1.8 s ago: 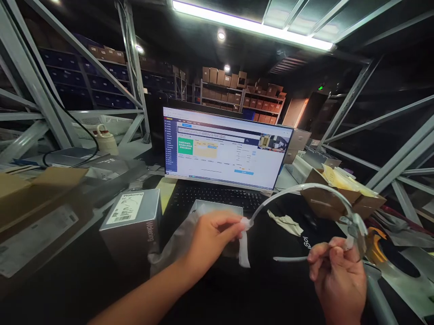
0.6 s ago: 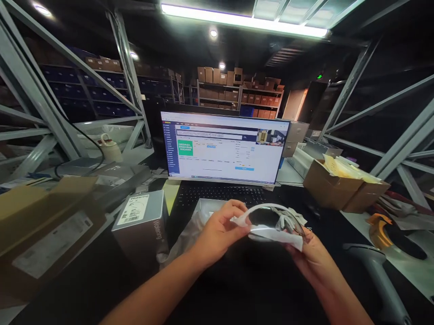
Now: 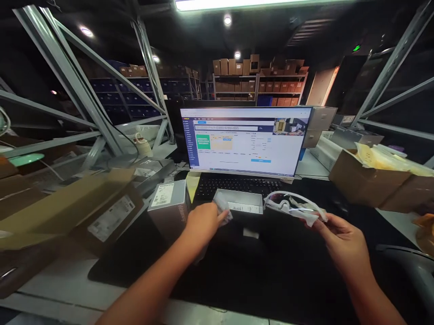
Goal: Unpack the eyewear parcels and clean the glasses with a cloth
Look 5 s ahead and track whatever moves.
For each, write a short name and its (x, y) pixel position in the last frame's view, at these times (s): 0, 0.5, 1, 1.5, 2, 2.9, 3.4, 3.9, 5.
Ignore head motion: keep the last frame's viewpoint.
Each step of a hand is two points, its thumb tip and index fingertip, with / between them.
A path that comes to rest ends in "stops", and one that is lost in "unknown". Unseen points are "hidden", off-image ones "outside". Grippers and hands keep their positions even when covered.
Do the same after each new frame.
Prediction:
white-framed glasses: (295, 206) (317, 227) (304, 255) (289, 288) (286, 278) hidden hidden hidden hidden
grey drawstring pouch: (221, 213) (247, 230) (244, 222) (244, 229) (244, 234) (233, 243) (228, 238) (232, 237) (255, 244)
left hand: (225, 209)/(216, 219) (241, 241)/(248, 235) (243, 244)/(243, 248) (241, 253)/(240, 254) (239, 266)/(249, 265) (233, 282)/(240, 288) (219, 271)/(213, 248) (237, 276)/(227, 298) outside
right hand: (310, 218)/(310, 214) (343, 246)/(339, 237) unknown

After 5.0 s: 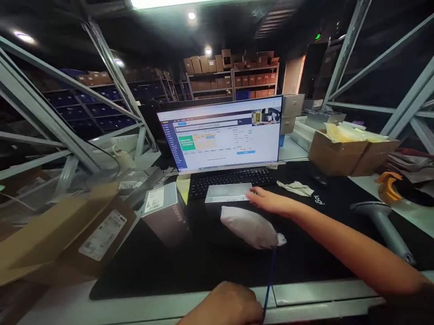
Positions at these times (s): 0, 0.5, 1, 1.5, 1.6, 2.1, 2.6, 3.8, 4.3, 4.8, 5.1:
grey drawstring pouch: (251, 227) (231, 246) (238, 204) (266, 187) (246, 205) (223, 250) (226, 241) (251, 230) hidden hidden hidden
black zippered glasses case: (227, 221) (227, 221) (227, 221) (238, 233) (231, 242) (232, 254) (226, 250) (255, 239) (251, 240) (230, 233) (240, 240)
left hand: outside (215, 254)/(220, 257) (213, 264)/(214, 243) (234, 262)/(232, 231) (233, 267)/(230, 249) (226, 274)/(233, 269) (233, 273)/(225, 254) (247, 256)/(245, 211) (242, 266)/(243, 225) (225, 262)/(218, 222) (226, 261)/(232, 223)
right hand: (246, 200)/(245, 195) (225, 238)/(218, 221) (245, 221)/(234, 196) (251, 193)/(260, 178) (241, 207)/(249, 185) (241, 250)/(229, 246) (256, 256)/(233, 252) (276, 247)/(277, 250) (262, 230)/(281, 241) (251, 214)/(268, 228) (263, 235)/(277, 245)

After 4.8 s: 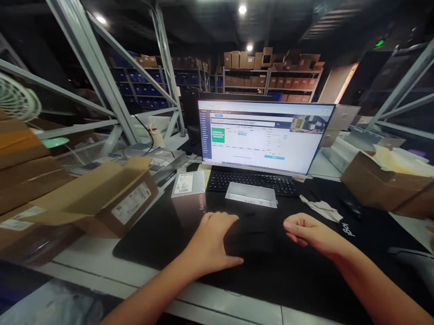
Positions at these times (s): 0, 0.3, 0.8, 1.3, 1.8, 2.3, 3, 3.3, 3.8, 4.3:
grey drawstring pouch: hidden hidden hidden hidden (228, 241) (216, 256) (220, 251) hidden hidden hidden
black zippered glasses case: (252, 237) (258, 246) (259, 254) (254, 245) (229, 262) (198, 278) (205, 267) (214, 263) (221, 257) (249, 242)
left hand: (239, 263)/(239, 221) (238, 261)/(252, 226) (236, 261)/(256, 230) (239, 267)/(252, 218) (231, 298)/(219, 293) (183, 315)/(191, 300) (188, 303)/(193, 298) (183, 304)/(185, 299) (221, 282)/(208, 226) (234, 261)/(234, 217)
right hand: (281, 224)/(294, 244) (283, 248)/(296, 264) (274, 245)/(285, 262) (272, 240)/(283, 258) (240, 264)/(243, 291) (183, 323)/outside (209, 274)/(223, 288) (233, 220)/(244, 228) (240, 251)/(250, 275) (276, 213)/(281, 235)

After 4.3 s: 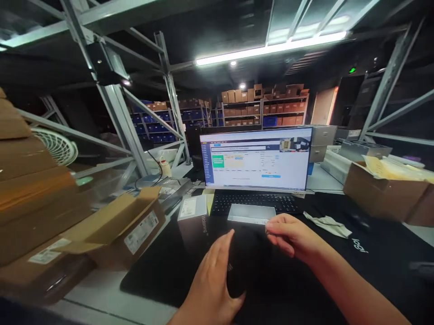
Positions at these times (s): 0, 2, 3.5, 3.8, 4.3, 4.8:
black zippered glasses case: (248, 257) (314, 193) (241, 257) (240, 257) (254, 225) (250, 234)
silver inner box tray: (251, 215) (262, 236) (250, 256) (250, 255) (259, 233) (253, 246)
silver eyewear box sleeve: (194, 222) (194, 222) (194, 222) (194, 222) (188, 225) (196, 257)
left hand: (237, 283)/(233, 233) (241, 247)/(245, 255) (208, 223)/(184, 201) (197, 232)/(197, 186) (176, 239)/(170, 209) (170, 281)/(175, 247)
right hand: (265, 225)/(274, 247) (326, 185)/(331, 165) (258, 288)/(260, 266) (257, 286)/(260, 267) (262, 249)/(272, 237) (264, 262)/(274, 247)

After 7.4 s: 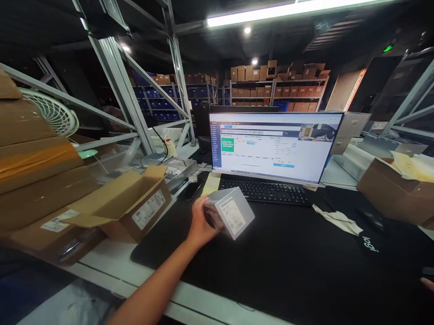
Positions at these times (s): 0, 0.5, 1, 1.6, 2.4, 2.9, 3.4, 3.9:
silver eyewear box sleeve: (229, 213) (230, 220) (238, 224) (234, 220) (233, 215) (226, 205) stops
grey barcode scanner: hidden outside (310, 268) (385, 249) outside stops

